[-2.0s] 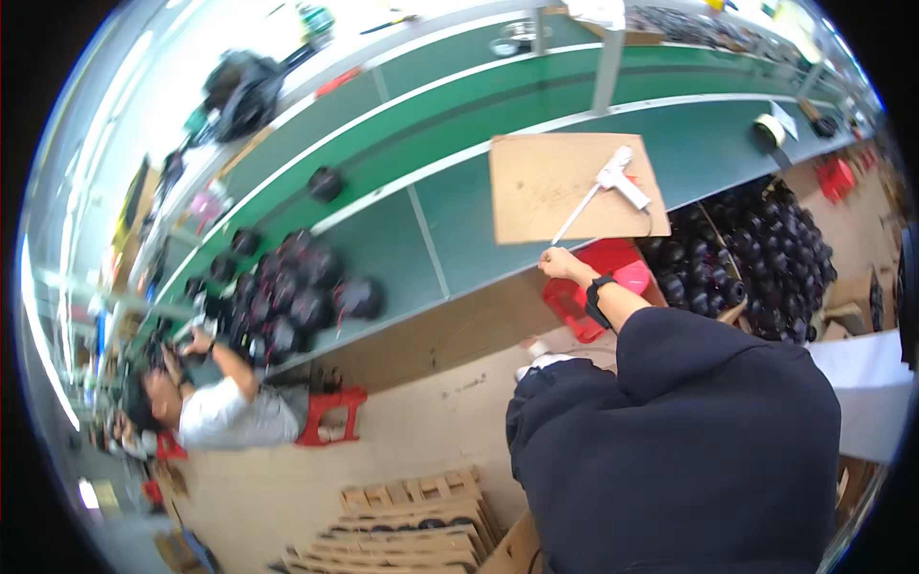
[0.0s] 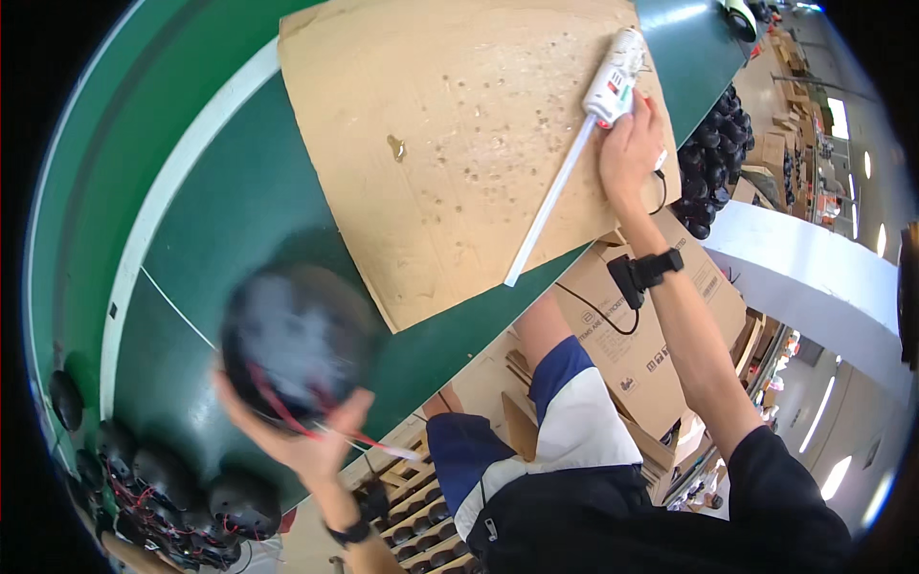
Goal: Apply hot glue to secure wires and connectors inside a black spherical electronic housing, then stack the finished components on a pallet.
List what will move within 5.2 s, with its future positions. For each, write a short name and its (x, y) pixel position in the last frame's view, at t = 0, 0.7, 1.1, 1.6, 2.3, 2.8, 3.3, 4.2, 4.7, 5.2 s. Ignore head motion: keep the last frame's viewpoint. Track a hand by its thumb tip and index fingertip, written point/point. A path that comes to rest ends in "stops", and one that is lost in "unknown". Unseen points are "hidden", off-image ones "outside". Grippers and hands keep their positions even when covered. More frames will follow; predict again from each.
white hot glue gun: (615, 86) (673, 106) (579, 307) (456, 447) (460, 442) (466, 441) (460, 441) (461, 443) (484, 452) (511, 453)
black spherical housing with wires: (297, 342) (374, 372) stops
left hand: (349, 380)/(210, 362) (382, 445)/(357, 434) (312, 403)/(302, 393) (310, 340)/(307, 357) (313, 341)/(308, 357) (293, 367)/(294, 371) (323, 452)/(310, 428) (331, 442)/(311, 428) (454, 468)/(439, 444) (512, 458)/(517, 445)
right hand: (624, 117)/(635, 91) (669, 131)/(664, 111) (629, 365)/(608, 326) (518, 442)/(495, 417) (527, 432)/(503, 407) (532, 432)/(510, 409) (525, 433)/(508, 409) (524, 437)/(509, 413) (539, 457)/(533, 433) (565, 461)/(562, 436)

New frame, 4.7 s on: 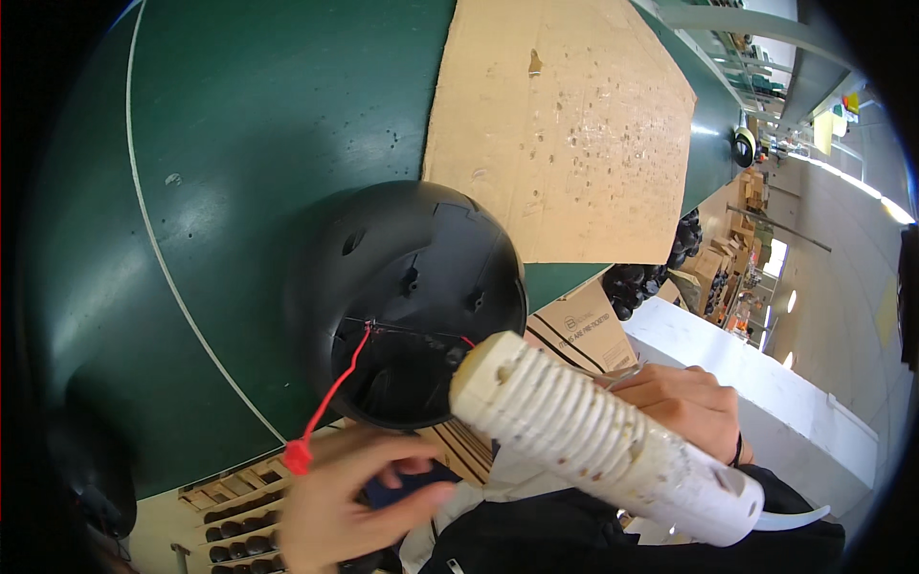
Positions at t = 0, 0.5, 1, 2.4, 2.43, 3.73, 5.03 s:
white hot glue gun: (603, 442) (613, 450) (601, 447) (619, 460) (621, 460) (638, 165) (694, 285)
left hand: (445, 493)/(423, 458) (541, 475)/(544, 460) (479, 471)/(479, 498) (407, 505)/(415, 492) (394, 511)/(408, 498) unknown
right hand: (618, 459)/(616, 427) (635, 464)/(635, 433) (622, 458)/(624, 430) (651, 471)/(652, 433) (652, 477)/(652, 438) (624, 214)/(619, 175) (697, 333)/(670, 314)

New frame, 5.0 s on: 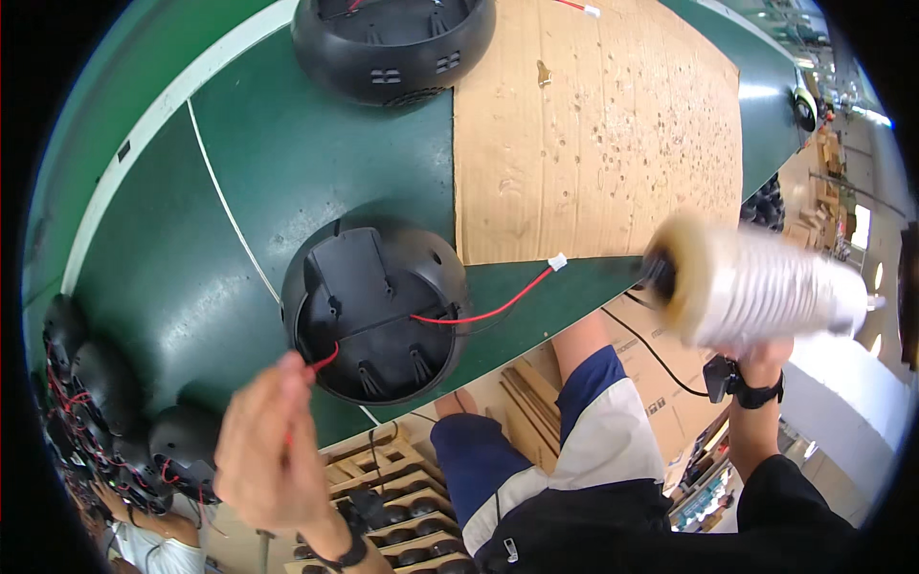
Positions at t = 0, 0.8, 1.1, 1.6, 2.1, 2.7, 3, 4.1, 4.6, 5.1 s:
white hot glue gun: (754, 287) (586, 469) (581, 465) (582, 454) (584, 458) (586, 461) (600, 454) (621, 435) (630, 436) (636, 430)
black spherical housing with wires: (376, 309) (404, 341) (410, 337) stops
left hand: (301, 384)/(295, 367) (346, 330)/(338, 314) (347, 322)/(341, 308) (346, 321)/(339, 305) (340, 341)/(330, 331) (411, 475)/(352, 420) (392, 318)/(363, 246) (474, 242)/(501, 221) (359, 384)/(339, 375) (389, 429)/(386, 421)
right hand: (756, 338)/(728, 317) (618, 470)/(612, 436) (615, 470)/(608, 430) (612, 464)/(608, 429) (612, 467)/(614, 433) (619, 464)/(615, 433) (626, 462)/(618, 429) (645, 452)/(641, 413) (659, 450)/(656, 413) (665, 446)/(659, 409)

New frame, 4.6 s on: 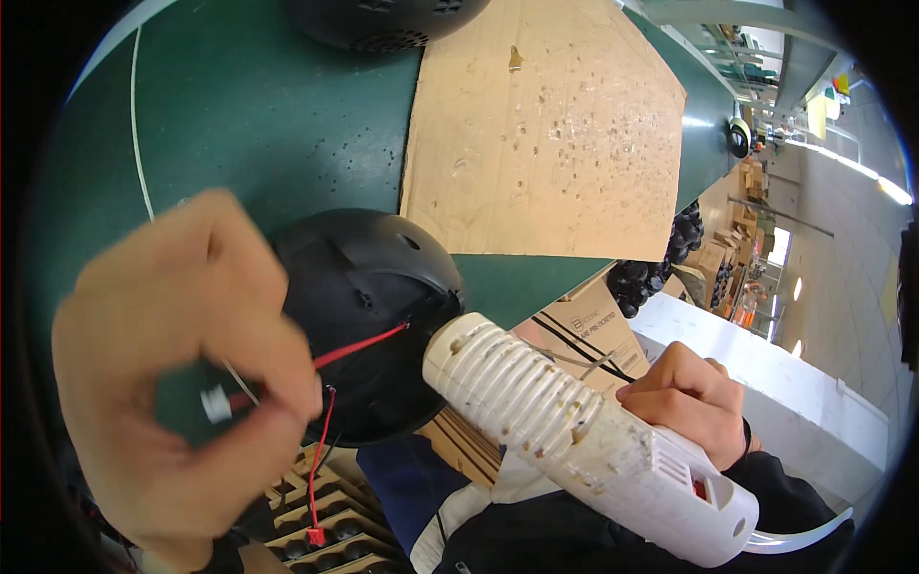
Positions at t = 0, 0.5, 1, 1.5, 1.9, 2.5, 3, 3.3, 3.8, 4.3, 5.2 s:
white hot glue gun: (589, 438) (594, 431) (606, 437) (647, 374) (716, 200) (643, 130) (669, 147) stops
black spherical housing with wires: (388, 17) (388, 17) (388, 17) (388, 17) (388, 17) (388, 17) outside outside outside outside outside
black spherical housing with wires: (359, 324) (359, 324) (359, 324) (353, 333) (218, 358) (188, 342) outside outside outside outside outside
left hand: (284, 398)/(259, 385) (326, 458)/(326, 449) (266, 336)/(252, 202) (373, 421)/(258, 280) (300, 413)/(128, 358) (276, 378)/(117, 367) outside outside outside outside outside
right hand: (628, 446)/(622, 408) (632, 441)/(624, 404) (627, 445)/(628, 416) (662, 436)/(657, 406) (703, 241)/(698, 232) (604, 165)/(640, 140) (347, 27)/outside (315, 9)/outside unknown

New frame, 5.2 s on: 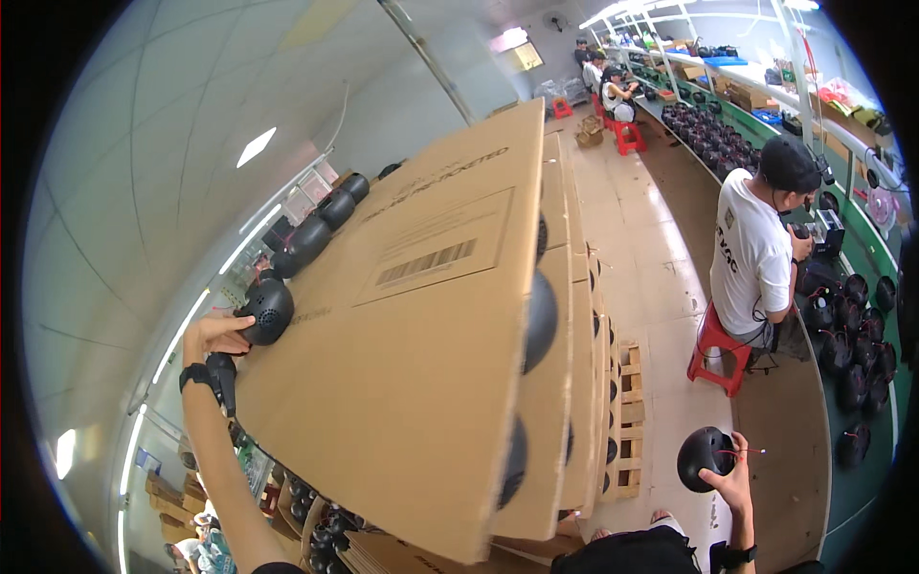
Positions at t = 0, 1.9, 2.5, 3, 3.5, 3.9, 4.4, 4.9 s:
black spherical housing with wires: (708, 459) (274, 325) (250, 324) (250, 324) hidden hidden hidden hidden
black spherical housing with wires: (266, 310) hidden (277, 278) (277, 278) hidden hidden hidden hidden
left hand: (250, 317)/(245, 327) (274, 341)/(268, 299) (243, 332)/(237, 347) (245, 348)/(243, 342) (403, 343)/(416, 339) (571, 439)/(568, 444) (807, 479)/(804, 479) (893, 380)/(895, 358)
right hand: (701, 476)/(735, 430) (440, 327)/(406, 242) (449, 325)/(412, 266) (450, 308)/(434, 285) (722, 526)/(729, 515) outside unknown

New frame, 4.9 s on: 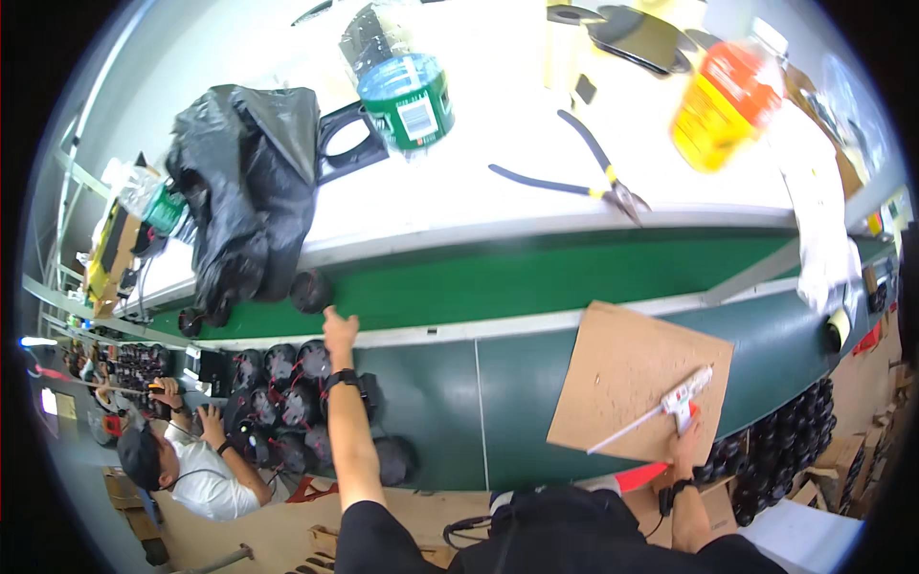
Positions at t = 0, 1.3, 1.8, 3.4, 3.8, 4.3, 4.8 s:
white hot glue gun: (685, 395) (677, 392) (705, 394) (564, 474) (568, 477) (575, 479) (583, 479)
black spherical housing with wires: (310, 291) (358, 339) (561, 434) (551, 434) stops
left hand: (350, 319)/(329, 308) (377, 341)/(364, 332) (564, 464)/(562, 455) (543, 419)/(543, 418) (535, 422)/(536, 422) (516, 423)/(518, 429) (564, 431)/(566, 430)
right hand: (677, 433)/(699, 406) (672, 425)/(688, 395) (684, 410)/(697, 398) (581, 501)/(586, 492) (583, 503)/(589, 496) (589, 505)/(593, 496) (598, 508)/(604, 495)

